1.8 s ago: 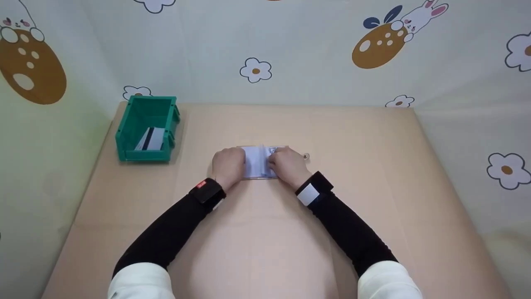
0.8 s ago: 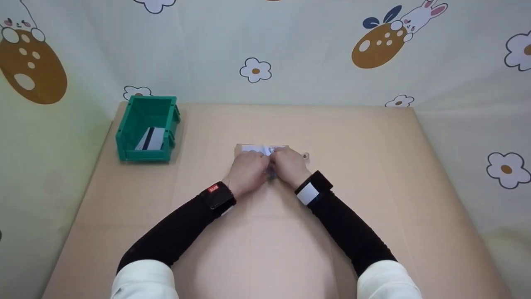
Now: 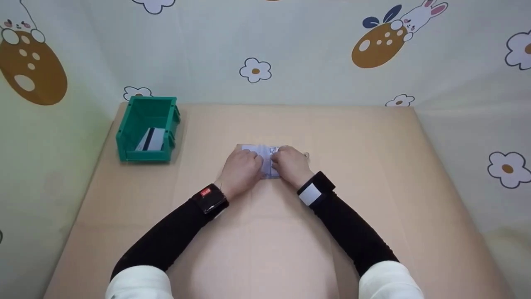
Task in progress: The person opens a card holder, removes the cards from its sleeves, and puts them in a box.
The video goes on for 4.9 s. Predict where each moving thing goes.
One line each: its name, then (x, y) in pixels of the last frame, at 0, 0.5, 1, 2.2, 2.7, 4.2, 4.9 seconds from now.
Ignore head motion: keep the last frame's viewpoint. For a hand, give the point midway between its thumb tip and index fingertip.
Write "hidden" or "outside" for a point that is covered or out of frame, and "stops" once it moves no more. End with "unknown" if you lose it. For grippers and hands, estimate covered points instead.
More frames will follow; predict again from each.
left hand: (255, 170) (245, 171) (236, 172) (235, 175) (235, 175) (236, 174) (259, 167)
right hand: (269, 166) (269, 166) (269, 167) (269, 166) (282, 159) (282, 162) (282, 164)

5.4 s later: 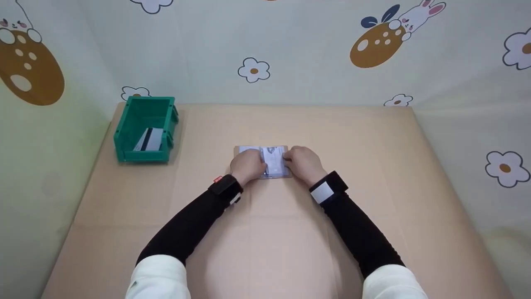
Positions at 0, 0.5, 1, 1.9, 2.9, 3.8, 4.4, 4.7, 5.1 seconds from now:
white VIP card: (273, 161) (273, 161) (273, 160) (266, 160) (259, 150) (235, 129) (197, 116) (172, 108) (153, 111)
left hand: (257, 169) (260, 169) (260, 168) (250, 169) (242, 160) (218, 140) (182, 128) (156, 124) (135, 125)

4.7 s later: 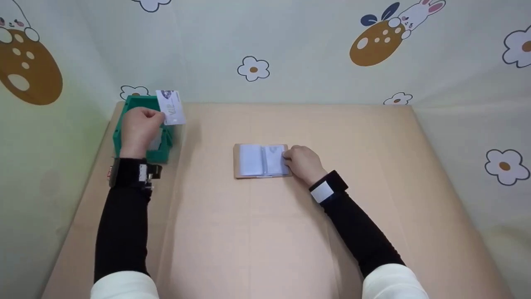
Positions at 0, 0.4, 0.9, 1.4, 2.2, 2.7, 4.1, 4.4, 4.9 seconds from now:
white VIP card: (171, 107) (152, 110) (148, 140) stops
left hand: (155, 123) (134, 124) (127, 129) (145, 128) (220, 148) (233, 165) stops
right hand: (281, 163) (281, 163) (281, 164) (281, 164) (281, 162) (281, 163) (280, 163) (278, 164) (269, 166)

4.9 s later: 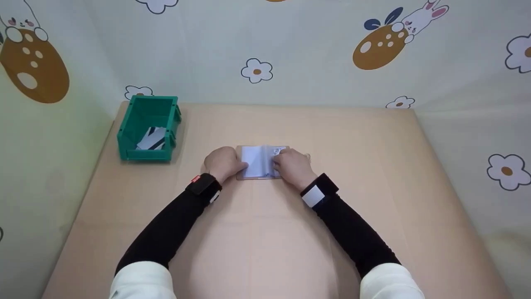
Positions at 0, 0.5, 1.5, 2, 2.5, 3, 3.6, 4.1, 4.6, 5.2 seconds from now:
left hand: (236, 169) (237, 169) (262, 172) (257, 170) (252, 172) (249, 173) (240, 172) stops

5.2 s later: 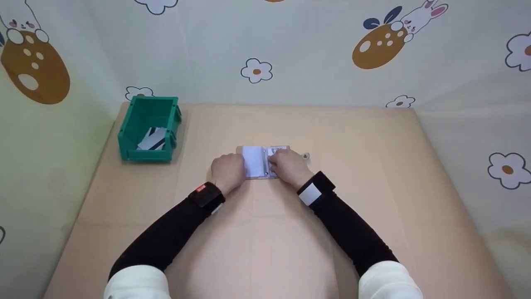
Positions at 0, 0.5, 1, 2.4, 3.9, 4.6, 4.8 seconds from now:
white VIP card: (276, 159) (276, 159) (276, 159) (278, 161) (277, 161) (269, 158) (265, 156)
left hand: (236, 172) (235, 172) (235, 172) (260, 166) (264, 170) (252, 167) (249, 164)
right hand: (268, 169) (283, 162) stops

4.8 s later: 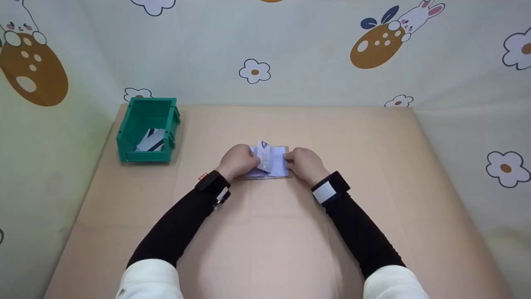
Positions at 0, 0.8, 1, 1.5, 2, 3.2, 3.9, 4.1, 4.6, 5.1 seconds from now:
white VIP card: (264, 156) (250, 137) (240, 132) (207, 116) (171, 108) (150, 142) stops
left hand: (248, 165) (232, 149) (222, 142) (189, 129) (152, 125) (138, 132) (203, 136) (220, 146) (241, 164) (241, 168)

